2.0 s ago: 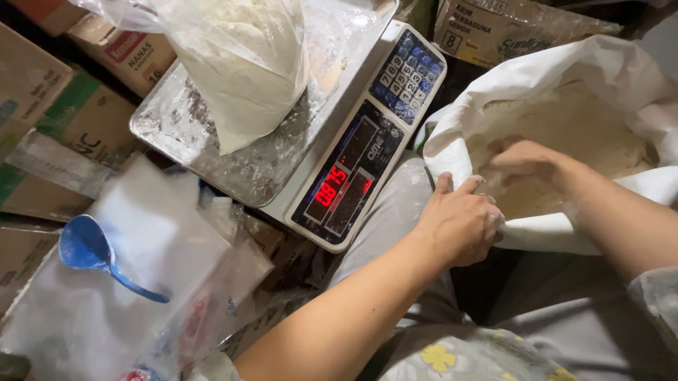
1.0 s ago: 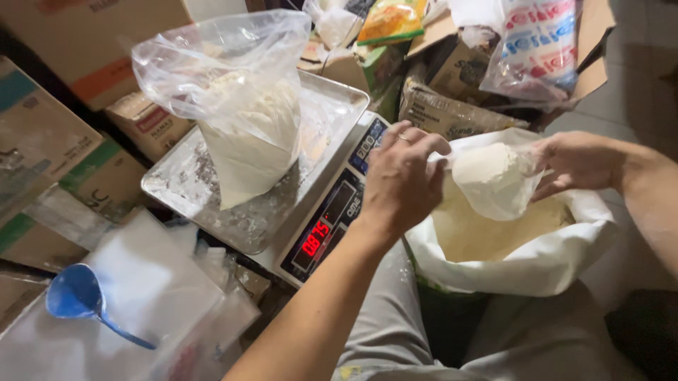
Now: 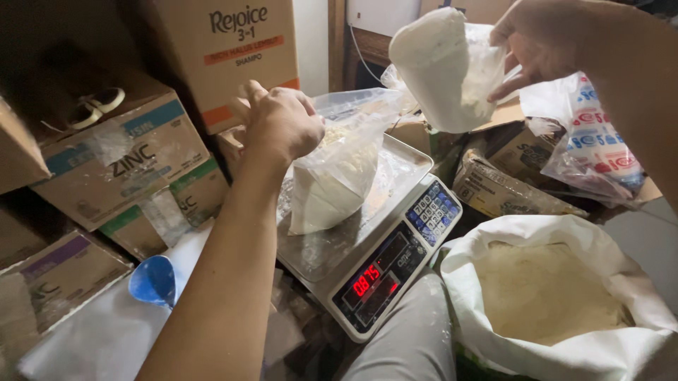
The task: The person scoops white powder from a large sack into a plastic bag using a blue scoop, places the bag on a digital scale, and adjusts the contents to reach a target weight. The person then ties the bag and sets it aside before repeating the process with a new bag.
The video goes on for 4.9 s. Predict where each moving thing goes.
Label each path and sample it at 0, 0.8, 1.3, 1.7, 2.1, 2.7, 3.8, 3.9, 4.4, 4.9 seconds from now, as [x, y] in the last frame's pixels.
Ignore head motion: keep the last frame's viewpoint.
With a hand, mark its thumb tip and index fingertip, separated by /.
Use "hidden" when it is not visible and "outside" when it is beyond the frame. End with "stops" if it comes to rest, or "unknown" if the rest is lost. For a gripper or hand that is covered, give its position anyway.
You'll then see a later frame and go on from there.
clear plastic bag of white powder: [334, 169] [331, 177] [327, 173] [325, 175] [325, 173] [329, 167] [345, 165] [348, 165] [347, 171] [339, 167]
translucent white plastic scoop: [447, 70] [380, 75] [363, 81] [363, 79] [365, 77] [405, 72] [361, 101] [354, 102] [368, 115] [382, 110]
left hand: [311, 129]/[315, 120] [325, 116]/[335, 102] [311, 112]/[310, 73] [307, 108]/[306, 74] [302, 105]/[299, 72] [305, 101]/[295, 79] [295, 110]/[291, 113] [298, 112]/[294, 110] [293, 111]/[291, 103] [266, 123]/[272, 116]
right hand: [490, 37]/[481, 61] [368, 41]/[380, 23] [355, 55]/[377, 37] [366, 42]/[398, 27] [369, 46]/[404, 29] [428, 45]/[444, 45] [346, 96]/[366, 56] [342, 99]/[365, 64] [367, 87]/[380, 86] [395, 77]/[406, 81]

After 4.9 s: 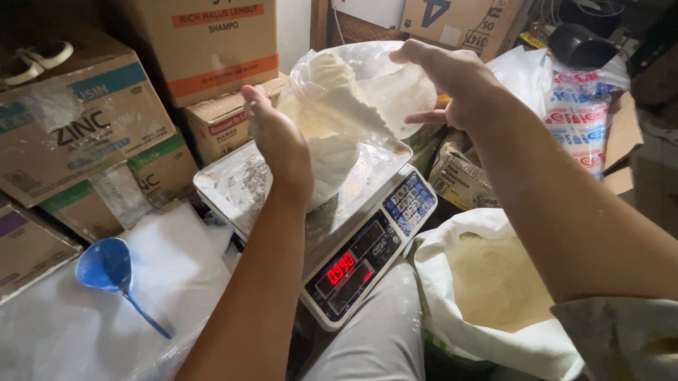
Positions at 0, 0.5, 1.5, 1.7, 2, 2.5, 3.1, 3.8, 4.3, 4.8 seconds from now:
clear plastic bag of white powder: [326, 148] [324, 142] [324, 142] [324, 142] [324, 142] [324, 142] [324, 142] [331, 126] [325, 138] [324, 137]
translucent white plastic scoop: [376, 90] [392, 81] [412, 102] [428, 110] [493, 163] [500, 275] hidden hidden hidden hidden
left hand: [247, 93]/[253, 86] [215, 110]/[255, 104] [259, 142]/[290, 139] [290, 154]/[309, 151] [397, 186]/[380, 180] [479, 234]/[461, 215] [453, 182]/[448, 158] [310, 88]/[256, 101] [294, 57]/[292, 65] [243, 21]/outside
right hand: [394, 55]/[402, 60] [423, 49]/[440, 52] [447, 76]/[453, 86] [469, 90]/[473, 94] [539, 148]/[540, 150] [526, 273]/[531, 250] [491, 206]/[501, 215] [383, 83]/[373, 99] [384, 52]/[382, 59] [417, 26]/[423, 4]

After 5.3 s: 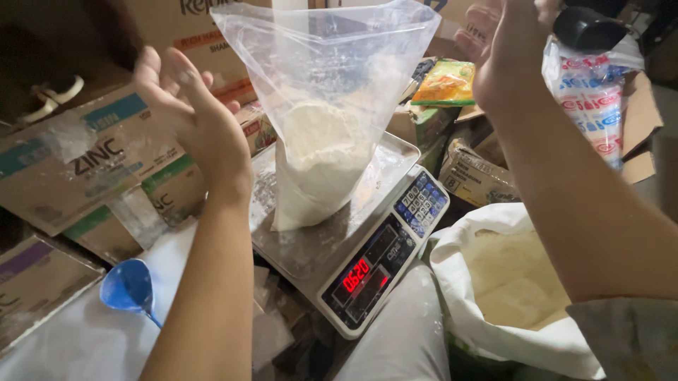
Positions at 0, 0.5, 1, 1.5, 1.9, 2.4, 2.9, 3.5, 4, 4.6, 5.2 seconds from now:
clear plastic bag of white powder: [323, 153] [318, 168] [323, 178] [318, 178] [331, 183] [329, 178] [332, 192] [318, 186] [335, 183] [336, 182] [333, 187]
left hand: [184, 71]/[158, 58] [340, 139]/[291, 98] [340, 92]/[342, 69] [342, 129]/[315, 77] [360, 116]/[350, 130] [332, 68]/[335, 90] [400, 61]/[382, 61] [345, 150]/[324, 119] [344, 125]/[348, 127] [337, 114]/[344, 137] [344, 122]/[343, 129]
right hand: outside [345, 161]/[352, 121] [329, 119]/[329, 103] [328, 72]/[326, 73] [340, 10]/[352, 12] [350, 122]/[348, 76] [327, 145]/[323, 141] [347, 52]/[332, 71] [325, 44]/[321, 64] [360, 81]/[365, 42] [346, 114]/[317, 98]

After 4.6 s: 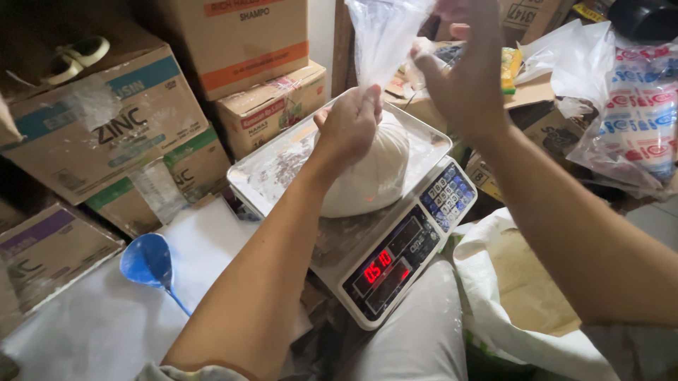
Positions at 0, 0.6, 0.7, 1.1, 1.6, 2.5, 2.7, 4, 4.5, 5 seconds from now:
clear plastic bag of white powder: [369, 164] [365, 169] [365, 168] [359, 167] [361, 170] [400, 161] [483, 136] [375, 163] [380, 173] [392, 169]
left hand: [375, 89]/[378, 116] [380, 99]/[377, 107] [384, 91]/[378, 103] [381, 102]/[372, 127] [367, 136]/[371, 130] [399, 74]/[409, 79] [399, 68]/[410, 72] [393, 98]/[393, 95] [381, 115]/[368, 114] [383, 138]/[386, 104]
right hand: [411, 52]/[423, 6] [386, 90]/[356, 69] [389, 94]/[373, 79] [402, 116]/[424, 99] [413, 130]/[413, 135] [422, 126]/[408, 126] [427, 120]/[423, 125] [413, 71]/[414, 86] [388, 93]/[379, 109] [381, 128]/[380, 102]

